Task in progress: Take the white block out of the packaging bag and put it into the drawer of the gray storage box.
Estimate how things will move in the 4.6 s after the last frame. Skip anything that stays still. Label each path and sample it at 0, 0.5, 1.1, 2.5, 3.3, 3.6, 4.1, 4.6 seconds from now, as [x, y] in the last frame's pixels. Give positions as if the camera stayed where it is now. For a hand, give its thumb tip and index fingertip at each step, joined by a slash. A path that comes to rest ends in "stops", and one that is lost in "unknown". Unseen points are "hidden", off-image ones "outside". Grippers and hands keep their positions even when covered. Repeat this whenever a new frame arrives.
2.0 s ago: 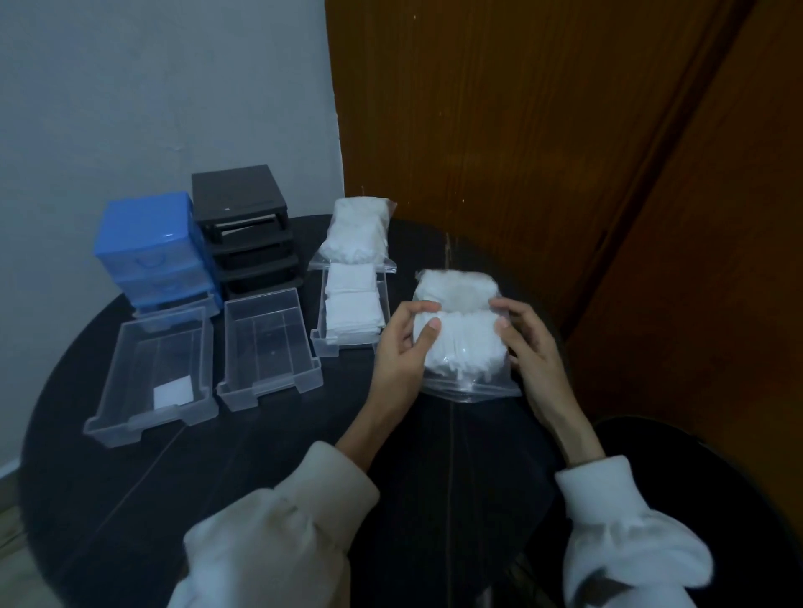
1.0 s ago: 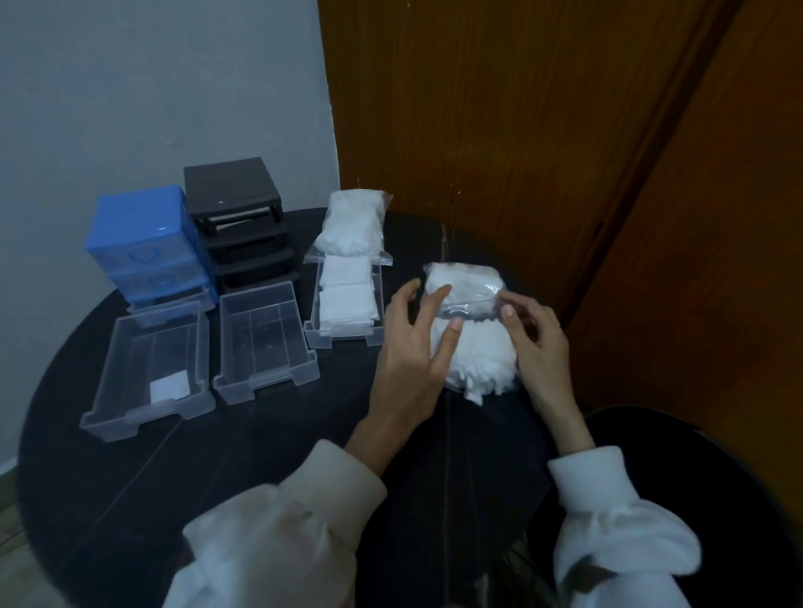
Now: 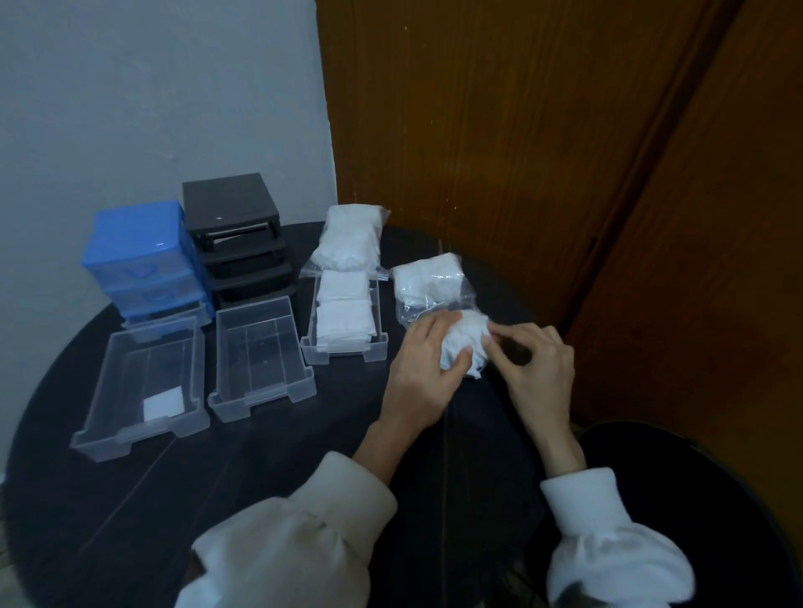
open clear bag of white pads: [438, 302] [432, 301] [430, 302] [430, 299] [426, 313] stops
clear plastic drawer: [260, 357] [260, 357] [260, 357] [260, 357] [258, 359] [268, 392] [256, 434] [256, 434]
small stack of white pads: hidden hidden hidden [512, 323] [378, 336] [360, 349] [309, 375] [298, 373]
left hand: [472, 344]/[459, 313] [465, 339]/[449, 312] [464, 338]/[452, 311] [472, 340]/[446, 294] [287, 393]/[302, 373] [307, 429]/[327, 412] [266, 370]/[270, 368] [269, 370]/[271, 359]
right hand: [484, 337]/[487, 323] [482, 336]/[481, 339] [493, 334]/[487, 337] [532, 319]/[531, 311] [392, 332]/[393, 322] [374, 340]/[367, 325] [339, 363]/[335, 365] [324, 376]/[314, 377]

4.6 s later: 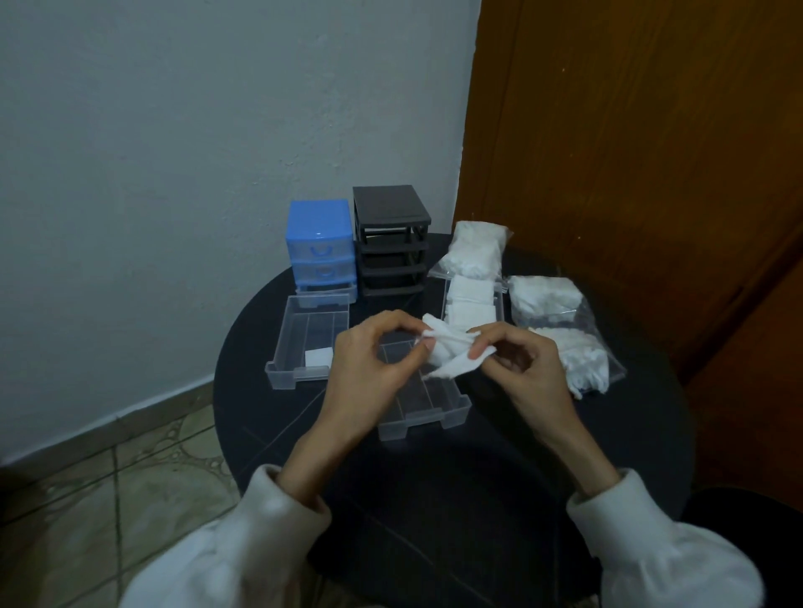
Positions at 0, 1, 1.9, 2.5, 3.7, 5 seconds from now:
small stack of white pads: [454, 349] [422, 388] [414, 399] stops
small stack of white pads: hidden hidden hidden hidden [631, 366] [395, 359]
left hand: [432, 341]/[435, 332] [387, 393]/[391, 351] [409, 376]/[429, 350] [589, 360]/[597, 331] [581, 367]/[591, 341] [375, 369]/[388, 329]
right hand: [467, 358]/[466, 355] [424, 376]/[423, 374] [486, 356]/[472, 353] [596, 389]/[608, 369] [634, 364]/[627, 358] [406, 353]/[399, 344]

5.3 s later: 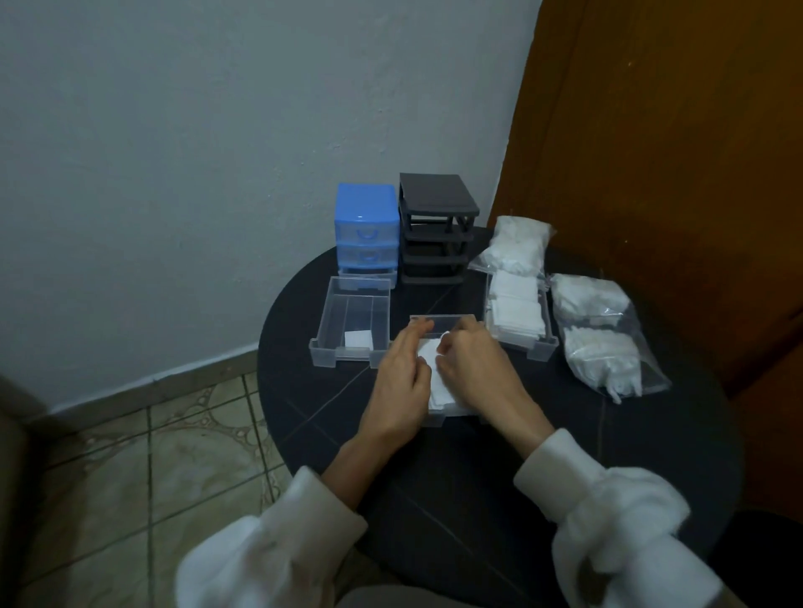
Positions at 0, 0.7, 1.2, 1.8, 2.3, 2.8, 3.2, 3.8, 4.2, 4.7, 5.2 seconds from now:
clear plastic drawer: [449, 370] [460, 371] [469, 370] [469, 370] [469, 370] [469, 370] [469, 370] [469, 370] [469, 370] [460, 370] [457, 370]
small stack of white pads: hidden hidden hidden hidden hidden [628, 375] [629, 366] [661, 362] [564, 344] [466, 330] [442, 344]
left hand: [418, 355]/[432, 315] [434, 346]/[452, 308] [617, 362]/[630, 320] [633, 369]/[627, 334] [628, 364]/[628, 335] [623, 366]/[624, 335] [621, 366]/[627, 336] [622, 363]/[632, 319] [477, 328]/[492, 306] [421, 339]/[426, 296] [418, 343]/[419, 304]
right hand: [443, 345]/[441, 341] [495, 337]/[480, 332] [646, 385]/[646, 362] [633, 376]/[638, 360] [652, 382]/[652, 369] [633, 379]/[647, 371] [657, 375]/[655, 360] [709, 358]/[705, 351] [602, 336]/[600, 328] [491, 315]/[488, 315] [460, 325]/[461, 321]

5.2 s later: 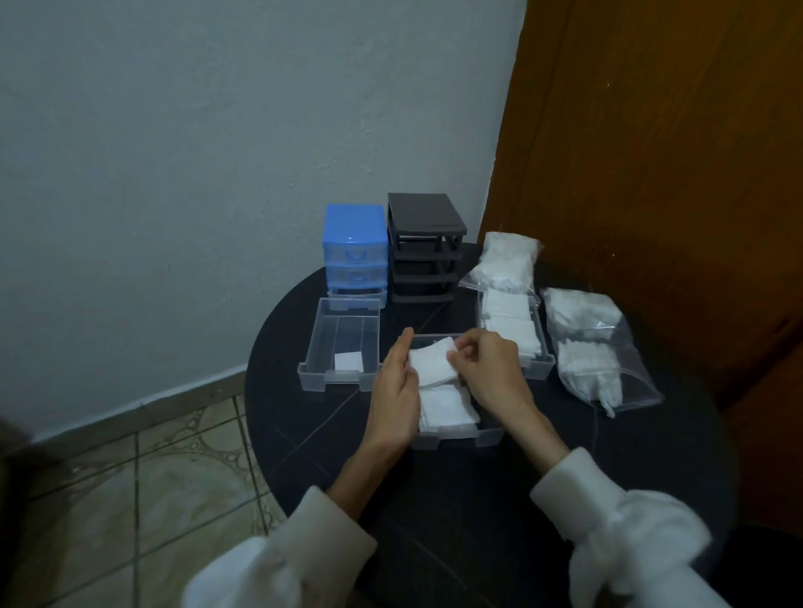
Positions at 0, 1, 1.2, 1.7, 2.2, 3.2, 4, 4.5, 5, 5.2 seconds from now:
small stack of white pads: hidden hidden hidden hidden hidden [622, 389] [656, 390] [674, 373] [551, 353] [481, 363]
left hand: [408, 365]/[409, 324] [408, 367]/[409, 326] [408, 367]/[409, 326] [487, 348]/[507, 311] [617, 379]/[622, 343] [628, 387]/[618, 356] [608, 381]/[616, 355] [610, 384]/[617, 351] [480, 354]/[497, 327] [416, 359]/[439, 329]
right hand: [451, 345]/[452, 340] [434, 377]/[419, 362] [434, 376]/[417, 357] [564, 370]/[553, 362] [624, 401]/[626, 372] [630, 394]/[629, 388] [680, 400]/[680, 398] [712, 377]/[717, 367] [578, 354]/[591, 344] [505, 365]/[516, 348]

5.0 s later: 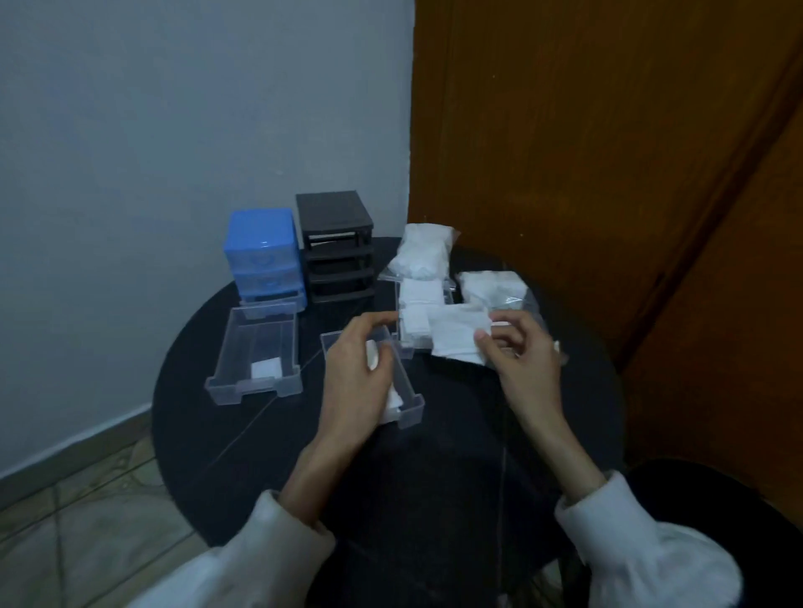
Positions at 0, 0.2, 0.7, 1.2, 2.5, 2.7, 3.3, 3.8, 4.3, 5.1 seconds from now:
small stack of white pads: [460, 332] [396, 351] [362, 384] [360, 382] [371, 389] stops
small stack of white pads: hidden [531, 362] [531, 362] [531, 362] [531, 362] [531, 362] [528, 360] [538, 367] [506, 352] [360, 345]
left hand: [387, 342]/[400, 313] [329, 356]/[350, 324] [324, 370]/[331, 325] [326, 371]/[331, 325] [454, 352]/[476, 325] [500, 356]/[515, 322] [497, 351]/[516, 334] [497, 351]/[516, 330] [447, 343]/[469, 313] [326, 356]/[331, 318]
right hand: [477, 329]/[485, 318] [413, 349]/[422, 332] [379, 377]/[375, 371] [379, 371]/[378, 363] [523, 364]/[513, 348] [557, 367]/[559, 343] [528, 368]/[548, 343] [543, 368]/[550, 351] [512, 350]/[530, 331] [371, 339]/[361, 327]

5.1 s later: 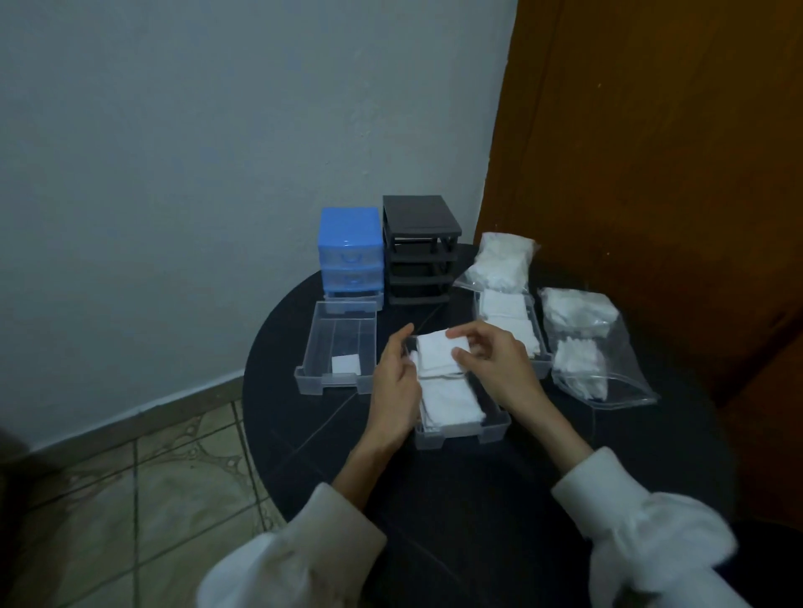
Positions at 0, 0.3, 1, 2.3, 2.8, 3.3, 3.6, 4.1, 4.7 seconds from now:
small stack of white pads: hidden hidden hidden hidden hidden [613, 389] [614, 392] [620, 388] [644, 384]
left hand: [407, 360]/[415, 322] [410, 357]/[413, 322] [407, 356]/[414, 323] [586, 381]/[599, 346] [594, 371]/[599, 351] [594, 383]/[597, 350] [594, 383]/[597, 351] [594, 383]/[596, 351] [588, 387]/[601, 346]
right hand: [453, 348]/[445, 335] [446, 356]/[435, 340] [421, 392]/[418, 347] [625, 412]/[613, 376] [609, 397]/[607, 381] [622, 400]/[617, 389] [604, 414]/[612, 386] [633, 401]/[633, 382] [674, 382]/[668, 367]

